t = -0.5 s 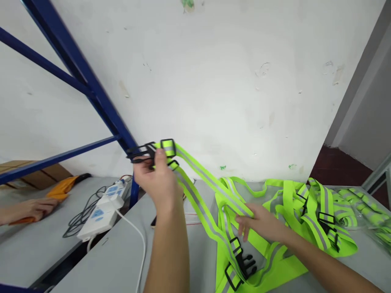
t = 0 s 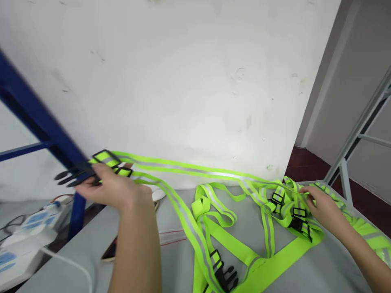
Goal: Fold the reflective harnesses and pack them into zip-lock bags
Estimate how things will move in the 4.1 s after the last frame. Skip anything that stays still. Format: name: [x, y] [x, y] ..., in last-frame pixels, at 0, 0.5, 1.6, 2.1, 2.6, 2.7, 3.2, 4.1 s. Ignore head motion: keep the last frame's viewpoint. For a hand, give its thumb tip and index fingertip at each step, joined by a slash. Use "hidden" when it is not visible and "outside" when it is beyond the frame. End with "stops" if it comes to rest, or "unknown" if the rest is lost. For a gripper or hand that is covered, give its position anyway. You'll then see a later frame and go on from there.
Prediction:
neon green reflective harness: [238, 195] [234, 204] [245, 212] [237, 238] [254, 215] [260, 216] [243, 209] [247, 202]
right hand: [302, 198]/[298, 195] [273, 230]/[268, 200] [293, 198]/[290, 198] [275, 222]/[272, 215] [325, 166]/[319, 167] [321, 160]/[310, 166] [267, 167]/[274, 163] [252, 162]/[252, 168]

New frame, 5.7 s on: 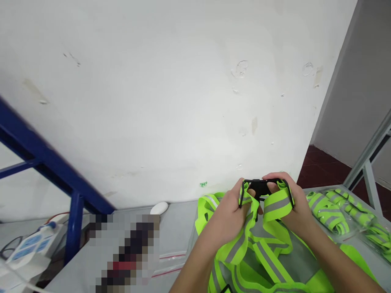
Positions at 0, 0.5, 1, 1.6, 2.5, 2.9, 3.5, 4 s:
neon green reflective harness: [263, 232] [261, 223] [270, 215] [287, 216] [285, 215] [276, 222] [275, 225] [274, 224]
right hand: [269, 184]/[263, 183] [288, 161]/[280, 173] [311, 162]/[305, 161] [345, 151]/[344, 144] [348, 157]/[339, 158] [324, 187]/[321, 191] [316, 220]/[302, 213] [320, 248]/[324, 236]

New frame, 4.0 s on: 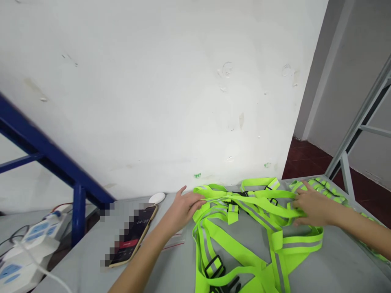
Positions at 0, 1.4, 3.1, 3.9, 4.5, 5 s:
neon green reflective harness: [257, 207] [266, 190] [255, 203] [254, 212] [250, 217] [257, 213]
right hand: [294, 226]/[300, 216] [343, 144]/[355, 142] [332, 169]/[324, 175] [309, 172]/[310, 174] [273, 183]/[277, 183] [288, 179]/[289, 180]

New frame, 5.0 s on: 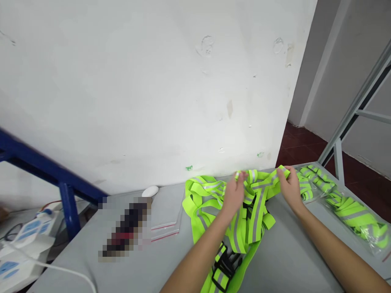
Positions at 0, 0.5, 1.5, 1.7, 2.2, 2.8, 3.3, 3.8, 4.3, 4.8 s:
neon green reflective harness: [247, 203] [241, 205] [246, 206] [243, 190] [247, 193] [241, 216] [248, 215] [248, 228] [249, 226] [245, 207]
left hand: [241, 174]/[247, 174] [201, 184]/[191, 180] [227, 204]/[224, 198] [220, 177]/[217, 179] [206, 201]/[221, 195] [185, 239]/[207, 213] [251, 237]/[258, 219] [246, 246]/[259, 233] [259, 274]/[262, 255] [250, 240]/[254, 223]
right hand: [279, 169]/[281, 171] [272, 179]/[270, 179] [277, 175]/[271, 176] [281, 159]/[275, 159] [294, 183]/[300, 195] [275, 241]/[279, 249] [321, 249]/[314, 248] [280, 286]/[276, 255] [288, 262]/[276, 253] [271, 238]/[259, 229]

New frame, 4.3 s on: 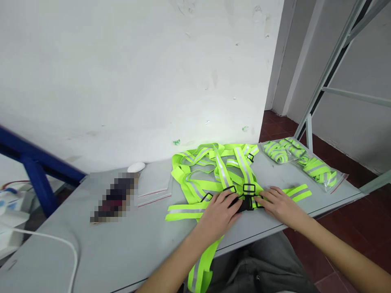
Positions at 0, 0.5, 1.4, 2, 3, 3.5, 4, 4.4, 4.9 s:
neon green reflective harness: [232, 183] [229, 171] [229, 168] [231, 165] [223, 171] [224, 168] [222, 172] [226, 169] [231, 167]
left hand: [240, 214]/[243, 201] [233, 194]/[237, 182] [249, 218]/[250, 204] [246, 210]/[249, 202] [181, 199]/[190, 180] [189, 166]/[195, 163] [175, 181]/[176, 177] [213, 183]/[214, 174] [242, 181]/[250, 180]
right hand: [264, 204]/[254, 199] [251, 191]/[241, 186] [223, 179]/[216, 180] [222, 177]/[219, 177] [251, 199]/[226, 191] [245, 199]/[223, 189] [232, 199]/[216, 186] [228, 200]/[216, 189] [229, 208]/[216, 199]

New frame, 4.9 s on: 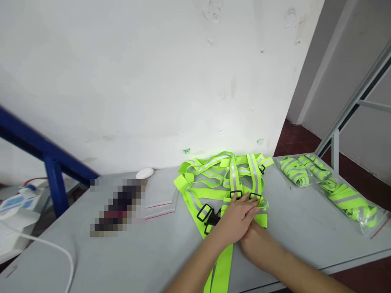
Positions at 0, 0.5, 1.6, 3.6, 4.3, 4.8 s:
neon green reflective harness: [244, 186] [244, 188] [242, 184] [274, 193] [262, 200] [254, 201]
left hand: [258, 207]/[266, 205] [241, 217]/[259, 206] [238, 208]/[243, 206] [251, 178]/[254, 170] [209, 137]/[218, 134] [264, 236]/[270, 206]
right hand: [238, 235]/[224, 222] [261, 226]/[253, 213] [260, 210]/[256, 209] [309, 199]/[291, 190] [301, 225]/[290, 231] unknown

